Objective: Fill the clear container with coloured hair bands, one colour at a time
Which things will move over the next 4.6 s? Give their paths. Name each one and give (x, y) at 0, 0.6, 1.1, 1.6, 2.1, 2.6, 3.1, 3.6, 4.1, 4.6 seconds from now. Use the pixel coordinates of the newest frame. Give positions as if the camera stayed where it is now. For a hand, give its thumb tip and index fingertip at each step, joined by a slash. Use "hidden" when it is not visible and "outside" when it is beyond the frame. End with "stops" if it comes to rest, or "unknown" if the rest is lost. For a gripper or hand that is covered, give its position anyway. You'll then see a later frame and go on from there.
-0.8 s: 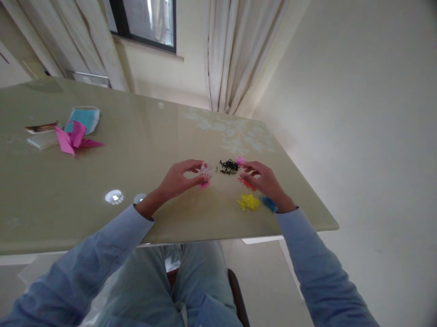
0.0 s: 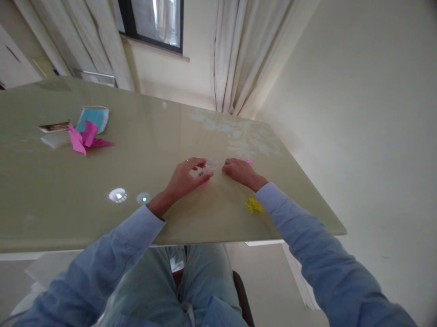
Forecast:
pile of black hair bands: (227, 171) (229, 168) (229, 165) (235, 166) stops
bunch of black hair bands: hidden hidden hidden hidden hidden hidden (235, 165) (236, 159) (235, 155) (221, 154)
right hand: (225, 171)/(225, 175) (230, 174)/(228, 173) (232, 169)/(231, 173) (235, 172)/(229, 161) (235, 170)/(231, 168) (236, 168)/(232, 169) (236, 163)/(234, 163) (236, 159)/(238, 156) (236, 154)/(238, 151) (221, 155)/(225, 153)

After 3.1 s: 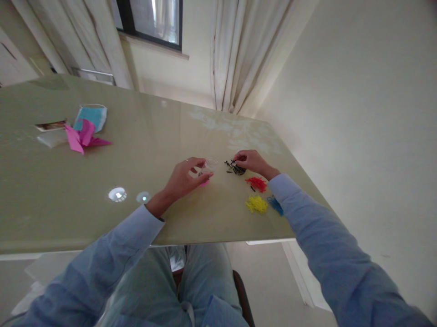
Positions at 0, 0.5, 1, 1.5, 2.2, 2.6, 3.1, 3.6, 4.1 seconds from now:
bunch of black hair bands: (235, 164) (236, 158) (236, 154) (221, 153) (216, 161) (216, 165) (215, 168) (206, 175) hidden
right hand: (237, 162)/(234, 162) (236, 158)/(238, 155) (237, 153)/(239, 150) (221, 154)/(225, 152) (219, 164)/(219, 162) (218, 166)/(217, 165) (218, 166)/(213, 167) (217, 165)/(214, 163) (218, 175)/(219, 162)

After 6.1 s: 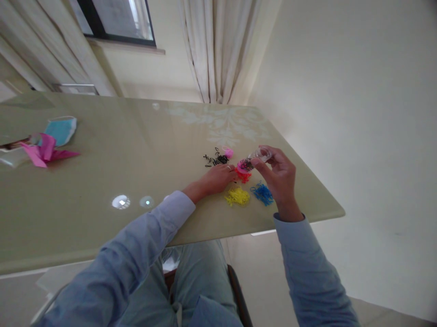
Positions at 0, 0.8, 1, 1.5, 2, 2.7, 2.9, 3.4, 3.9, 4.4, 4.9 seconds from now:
small clear container: (253, 161) (249, 159) (249, 159) (248, 159) (249, 160) (246, 160) (246, 160) (245, 160) (236, 161) (218, 167) (184, 183)
bunch of black hair bands: hidden hidden hidden hidden hidden hidden hidden (213, 158) (208, 153) (179, 171) (160, 168)
left hand: (234, 178)/(239, 177) (211, 158)/(213, 162) (210, 157)/(211, 156) (211, 163)/(217, 156) (218, 170)/(213, 155) (215, 159)/(216, 159) (215, 158)/(216, 160) (211, 155)/(212, 156) (210, 148)/(207, 147) (181, 167)/(183, 166) (163, 167)/(163, 165)
right hand: (254, 160)/(258, 151) (249, 158)/(253, 149) (250, 158)/(254, 149) (249, 158)/(252, 149) (250, 160)/(253, 152) (247, 159)/(250, 151) (247, 159)/(250, 151) (247, 160)/(250, 151) (236, 161)/(240, 151) (218, 169)/(222, 157) (180, 191)/(181, 173)

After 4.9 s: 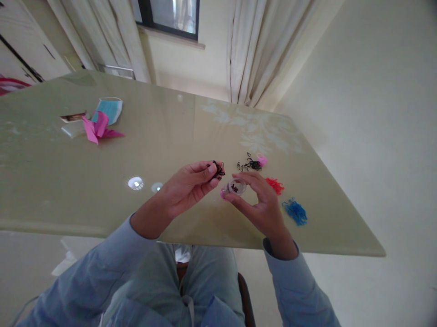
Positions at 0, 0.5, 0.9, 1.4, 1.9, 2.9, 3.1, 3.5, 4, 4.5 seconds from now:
small clear container: (234, 188) (223, 191) (223, 193) (225, 192) (227, 192) (228, 192) (229, 192) (231, 185) (212, 161) (211, 161)
bunch of black hair bands: (218, 170) (221, 177) (229, 184) (234, 183) (235, 184) hidden hidden hidden hidden hidden
left hand: (223, 169)/(221, 167) (219, 177)/(225, 177) (219, 182)/(233, 191) (224, 182)/(238, 191) (231, 181)/(236, 188) (242, 169)/(245, 168) (238, 171)/(237, 165) (231, 206)/(232, 185) (217, 173)/(213, 161) (217, 172)/(213, 164)
right hand: (228, 195)/(232, 177) (216, 198)/(219, 183) (215, 194)/(220, 185) (217, 194)/(223, 185) (219, 194)/(224, 181) (222, 194)/(229, 182) (224, 194)/(230, 180) (228, 190)/(232, 172) (266, 171)/(266, 159) (257, 170)/(254, 165)

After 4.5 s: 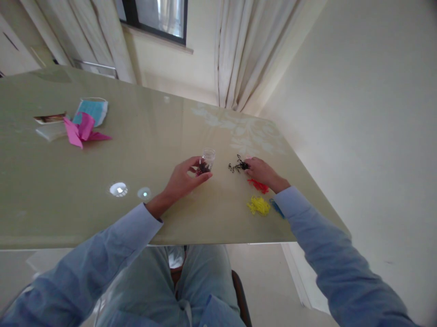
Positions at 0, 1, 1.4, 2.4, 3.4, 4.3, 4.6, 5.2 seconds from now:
small clear container: (206, 163) (204, 164) (204, 164) (206, 165) (210, 176) (208, 175) (209, 174) (212, 175)
bunch of black hair bands: (244, 165) (242, 164) (241, 164) (254, 170) (233, 170) (221, 167) (218, 164) (219, 163)
left hand: (211, 173)/(207, 166) (210, 172)/(205, 163) (209, 173)/(205, 163) (211, 176)/(206, 165) (211, 182)/(213, 169) (208, 182)/(211, 169) (213, 183)/(212, 170) (216, 187)/(215, 174)
right hand: (246, 170)/(243, 166) (242, 165)/(241, 165) (241, 165)/(242, 165) (256, 173)/(254, 172) (232, 173)/(230, 169) (222, 168)/(222, 172) (221, 164)/(221, 167) (224, 162)/(223, 165)

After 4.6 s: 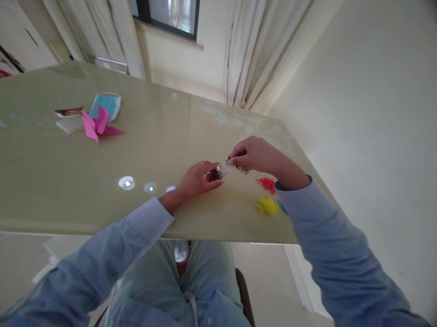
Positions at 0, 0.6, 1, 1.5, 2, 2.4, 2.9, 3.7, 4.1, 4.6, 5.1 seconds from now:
small clear container: (218, 172) (222, 173) (222, 173) (222, 172) (222, 171) (220, 168) (219, 167) (221, 172) (240, 165) (249, 173) (279, 179)
single black hair band: hidden hidden (231, 158) (230, 176) (229, 195) (228, 195) (236, 177) hidden hidden hidden hidden
left hand: (222, 181)/(222, 168) (226, 185)/(225, 172) (226, 185)/(226, 172) (226, 185)/(226, 171) (226, 184)/(225, 169) (224, 180)/(222, 166) (222, 179)/(221, 165) (226, 183)/(224, 167) (227, 188)/(225, 157) (214, 160)/(219, 158) (228, 170)/(229, 161)
right hand: (232, 162)/(232, 166) (235, 161)/(234, 163) (236, 160)/(233, 163) (232, 155)/(233, 159) (237, 152)/(235, 154) (233, 192)/(230, 191) (240, 178)/(239, 182) (227, 177)/(229, 161) (234, 166)/(235, 154) (250, 166)/(248, 162) (281, 178)/(281, 167)

